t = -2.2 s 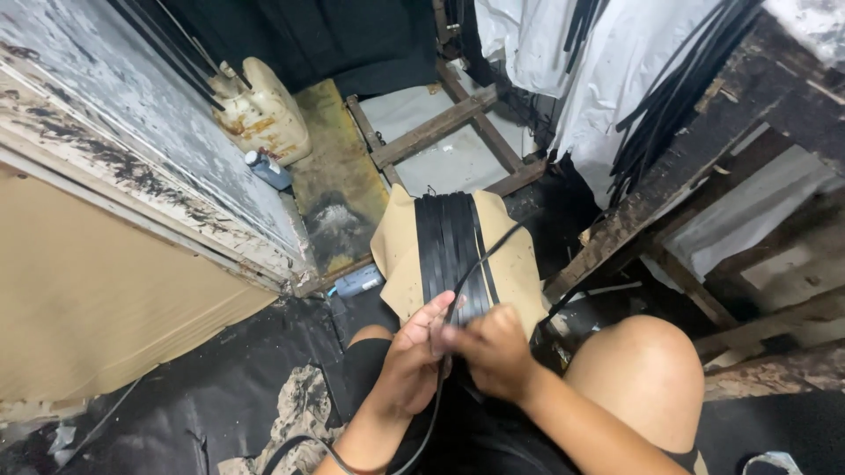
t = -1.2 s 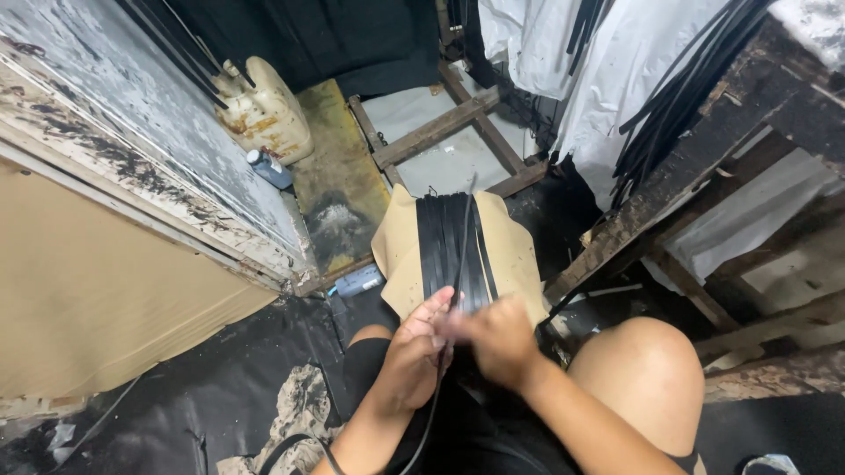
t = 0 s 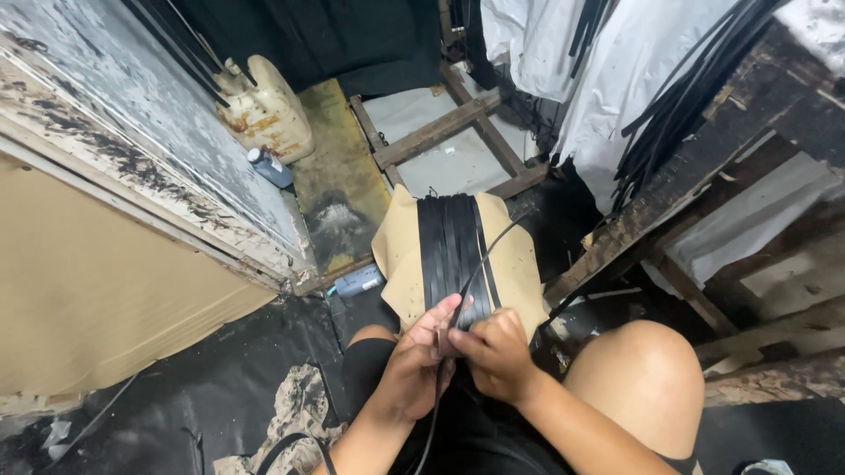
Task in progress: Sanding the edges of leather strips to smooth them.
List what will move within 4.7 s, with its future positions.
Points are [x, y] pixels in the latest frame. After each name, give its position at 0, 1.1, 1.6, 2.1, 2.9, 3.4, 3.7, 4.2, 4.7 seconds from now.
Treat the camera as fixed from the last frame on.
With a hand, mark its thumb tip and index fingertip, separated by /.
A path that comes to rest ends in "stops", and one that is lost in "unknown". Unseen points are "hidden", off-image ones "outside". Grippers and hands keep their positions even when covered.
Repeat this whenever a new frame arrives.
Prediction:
long black leather strip: [433, 422] [438, 429] [433, 431] [430, 429] [449, 427] [449, 427] [450, 427] [454, 425] [459, 423]
small reddish-brown sandpaper piece: [448, 342] [448, 343] [463, 309] [442, 348] [444, 349] [473, 291] [470, 297] [470, 295] [454, 332]
left hand: [445, 352]/[458, 301] [448, 339]/[449, 300] [449, 351]/[456, 305] [448, 348]/[457, 304] [451, 335]/[453, 298] [453, 354]/[463, 306] [453, 357]/[462, 310] [452, 342]/[459, 299] [452, 353]/[463, 301]
right hand: [478, 346]/[455, 327] [470, 344]/[453, 331] [474, 320]/[463, 302] [466, 347]/[449, 331] [471, 348]/[451, 335] [487, 300]/[472, 290] [488, 308]/[471, 298] [481, 310]/[468, 296] [481, 332]/[462, 317]

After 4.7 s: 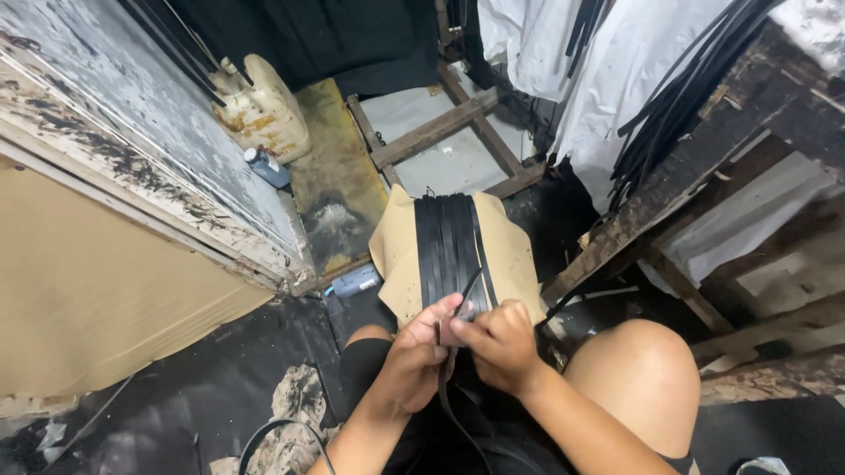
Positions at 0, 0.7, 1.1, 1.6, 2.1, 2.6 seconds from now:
small reddish-brown sandpaper piece: [452, 331] [446, 333] [460, 319] [461, 316] [466, 316] [484, 288]
right hand: [478, 331]/[460, 317] [472, 331]/[455, 319] [478, 320]/[470, 303] [480, 312]/[472, 300] [490, 318]/[475, 300] [501, 298]/[488, 282]

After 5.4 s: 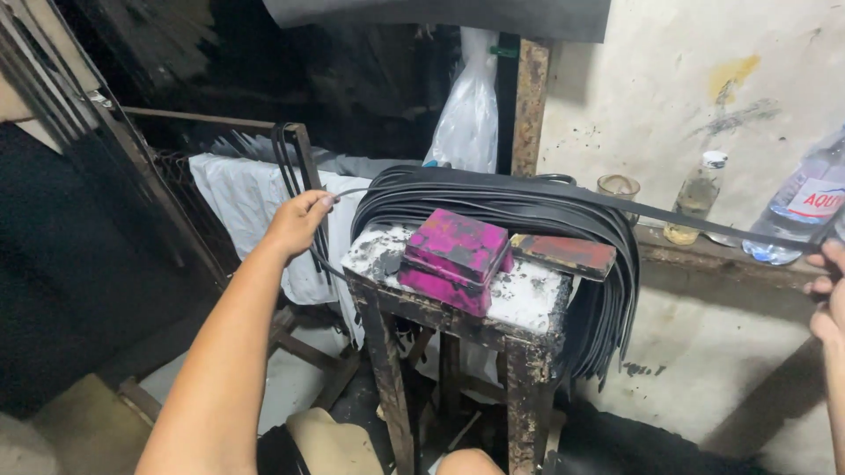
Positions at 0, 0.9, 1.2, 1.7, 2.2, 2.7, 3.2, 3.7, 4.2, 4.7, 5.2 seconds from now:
small reddish-brown sandpaper piece: hidden hidden [375, 445] [341, 466] outside outside outside outside outside [353, 464] outside
left hand: [329, 199]/[336, 200] outside outside outside outside outside outside outside outside outside outside/[307, 464]
right hand: [827, 243]/[824, 244] [677, 399]/[673, 400] [375, 451]/[369, 422] outside/[341, 474] outside outside outside outside outside outside outside

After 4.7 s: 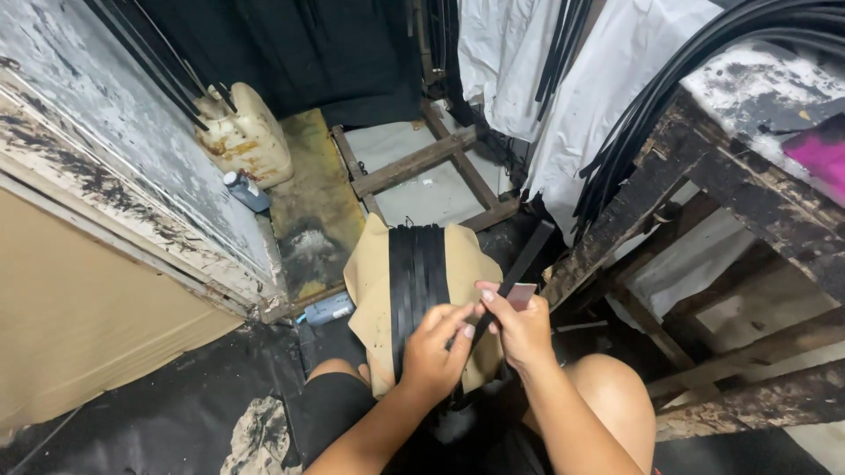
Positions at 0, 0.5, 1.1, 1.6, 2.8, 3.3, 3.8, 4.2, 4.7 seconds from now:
long black leather strip: [465, 354] [501, 373] [491, 343] [474, 323] [374, 155] [391, 190] [401, 296] [402, 269] [410, 280]
small reddish-brown sandpaper piece: [520, 296] [501, 313] [503, 318] [487, 320] [483, 114] [420, 162] [448, 283] [438, 297] [425, 326]
left hand: [468, 328]/[474, 305] [475, 296]/[486, 271] [463, 285]/[458, 270] [435, 277]/[431, 261] outside [352, 429]/[360, 406] [390, 376]/[397, 339] [395, 333]/[393, 292] [404, 361]/[414, 308]
right hand: [481, 291]/[481, 284] [477, 337]/[462, 338] [463, 317]/[465, 313] [458, 313]/[461, 323] [467, 125]/[457, 93] [400, 181]/[399, 170] [451, 290]/[442, 276] [442, 321]/[434, 287] [439, 336]/[429, 317]

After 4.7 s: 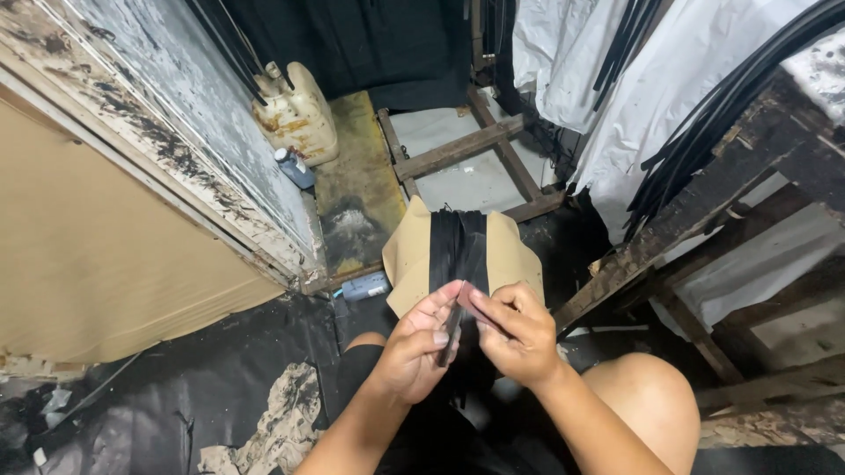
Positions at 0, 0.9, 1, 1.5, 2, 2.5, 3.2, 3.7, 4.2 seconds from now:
small reddish-brown sandpaper piece: [473, 302] [460, 308] [436, 352] [470, 295] [451, 312] [466, 295] [462, 301] [453, 313] [447, 321]
left hand: [449, 334]/[460, 286] [451, 331]/[464, 284] [450, 330]/[465, 282] [450, 333]/[469, 295] [448, 333]/[452, 280] [450, 320]/[460, 290] [448, 326]/[457, 287] [444, 332]/[456, 293] [448, 310]/[454, 298]
right hand: [485, 314]/[479, 294] [484, 323]/[468, 307] [461, 364]/[443, 349] [486, 309]/[473, 290] [483, 316]/[457, 310] [480, 308]/[467, 288] [477, 308]/[462, 292] [477, 322]/[455, 314] [469, 327]/[450, 313]

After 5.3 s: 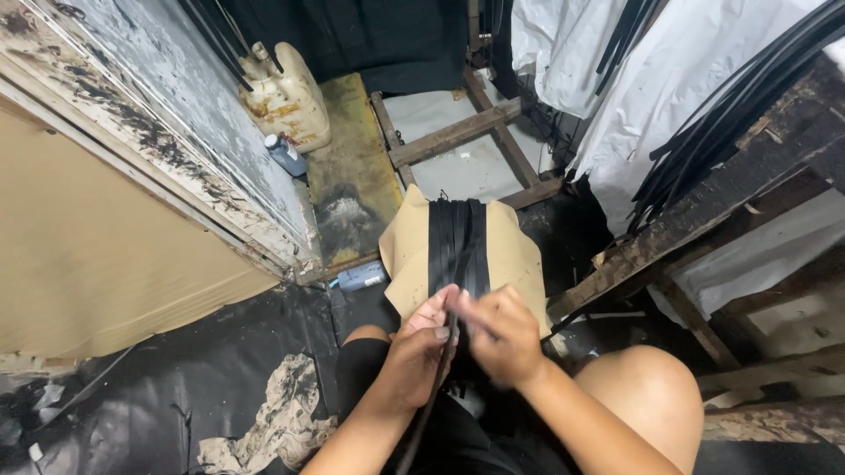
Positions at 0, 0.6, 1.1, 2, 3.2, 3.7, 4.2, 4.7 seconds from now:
long black leather strip: [466, 261] [467, 263] [474, 265] [471, 274] [468, 288] [464, 299] [455, 312] [445, 333]
small reddish-brown sandpaper piece: [457, 303] [454, 323] [472, 298] [436, 351] [440, 349] [465, 308] [469, 303] [456, 312]
left hand: [449, 332]/[458, 286] [446, 338]/[455, 295] [453, 341]/[467, 293] [447, 337]/[457, 296] [447, 335]/[459, 294] [451, 340]/[467, 294] [442, 339]/[456, 297] [443, 316]/[450, 308]
right hand: [472, 308]/[458, 302] [473, 327]/[453, 326] [494, 309]/[475, 293] [461, 368]/[440, 350] [469, 363]/[445, 344] [495, 316]/[468, 306] [488, 317]/[476, 299] [477, 322]/[460, 308]

